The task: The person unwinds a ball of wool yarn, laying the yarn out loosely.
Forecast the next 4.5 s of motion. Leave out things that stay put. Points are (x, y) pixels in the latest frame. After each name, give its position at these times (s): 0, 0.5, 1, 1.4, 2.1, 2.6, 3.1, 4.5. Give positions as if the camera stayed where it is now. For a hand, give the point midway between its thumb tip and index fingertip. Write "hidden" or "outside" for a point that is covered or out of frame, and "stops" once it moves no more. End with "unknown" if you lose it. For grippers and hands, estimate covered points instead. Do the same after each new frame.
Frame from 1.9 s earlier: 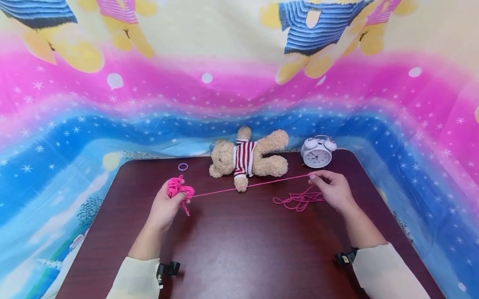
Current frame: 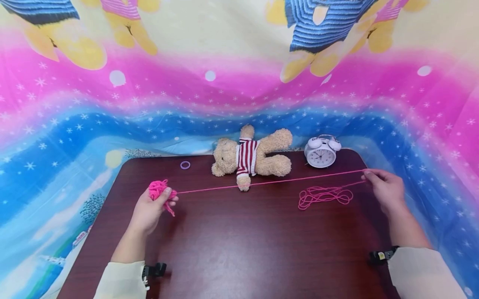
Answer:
ball of pink yarn: (159, 190) (154, 190) (153, 191) (155, 191) (161, 190) (166, 190) (170, 190) (190, 187)
left hand: (168, 187) (163, 187) (160, 187) (163, 187) (170, 187) (174, 187) (178, 188) (198, 186)
right hand: (359, 170) (363, 172) (362, 177) (350, 182) (337, 182) (321, 180) (302, 184) (257, 190)

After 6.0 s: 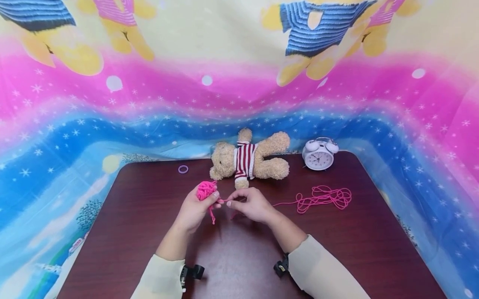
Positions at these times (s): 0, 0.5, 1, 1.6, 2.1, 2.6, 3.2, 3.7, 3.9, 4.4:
ball of pink yarn: (206, 190) (204, 192) (202, 194) (194, 194) (187, 195) (183, 195) (175, 197) (168, 198) (164, 199) (151, 202)
left hand: (214, 190) (212, 192) (209, 193) (200, 192) (195, 193) (191, 195) (183, 195) (176, 197) (172, 199) (160, 202)
right hand: (224, 203) (236, 195) (248, 187) (267, 179) (286, 179) (308, 176) (328, 174) (345, 174) (351, 175) (362, 175)

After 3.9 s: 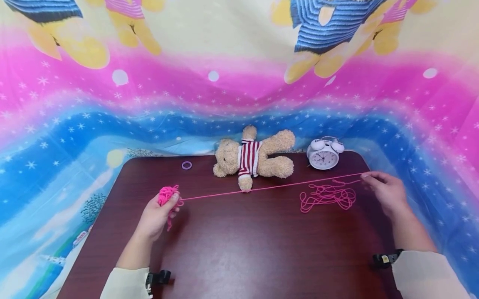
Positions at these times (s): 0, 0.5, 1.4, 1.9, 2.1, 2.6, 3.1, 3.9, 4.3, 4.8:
ball of pink yarn: (168, 195) (155, 198) (153, 197) (157, 196) (160, 195) (164, 194) (171, 193) (180, 192) (185, 191) (191, 191)
left hand: (176, 195) (163, 198) (162, 196) (167, 195) (169, 195) (173, 193) (180, 193) (189, 194) (194, 192) (198, 191)
right hand: (356, 175) (368, 175) (353, 181) (337, 183) (332, 184) (321, 184) (306, 183) (280, 188) (265, 193) (247, 199)

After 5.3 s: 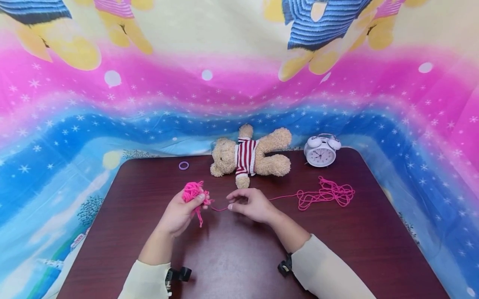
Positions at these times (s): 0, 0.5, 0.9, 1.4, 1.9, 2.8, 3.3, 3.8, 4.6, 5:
ball of pink yarn: (193, 192) (196, 194) (196, 193) (193, 194) (188, 194) (180, 195) (176, 195) (173, 195) (167, 196) (162, 196)
left hand: (201, 192) (205, 193) (204, 193) (201, 197) (197, 195) (189, 196) (185, 195) (182, 195) (176, 196) (172, 197)
right hand: (225, 203) (212, 202) (211, 203) (218, 199) (227, 194) (255, 183) (273, 177) (294, 174) (328, 172) (342, 171)

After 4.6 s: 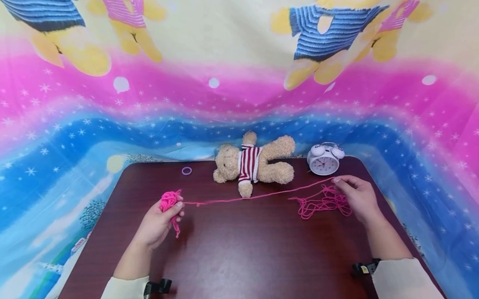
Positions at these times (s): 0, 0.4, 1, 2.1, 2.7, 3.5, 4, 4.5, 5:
ball of pink yarn: (171, 201) (166, 201) (160, 202) (146, 199) (154, 195) (163, 191) (175, 182) (189, 177) (196, 174)
left hand: (180, 202) (175, 202) (170, 202) (155, 198) (164, 195) (174, 192) (186, 183) (199, 177) (207, 175)
right hand: (331, 180) (346, 179) (363, 181) (360, 188) (333, 191) (304, 192) (272, 198) (239, 210) (220, 218)

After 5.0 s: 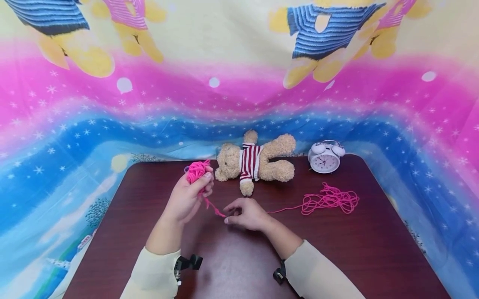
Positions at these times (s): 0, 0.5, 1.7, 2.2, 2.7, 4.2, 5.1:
ball of pink yarn: (198, 172) (196, 172) (171, 180) (167, 185) (165, 186) (104, 188) (29, 200)
left hand: (208, 173) (206, 173) (181, 180) (177, 183) (175, 184) (116, 181) (38, 189)
right hand: (221, 215) (223, 215) (260, 202) (276, 198) (290, 195) (338, 188) (348, 187)

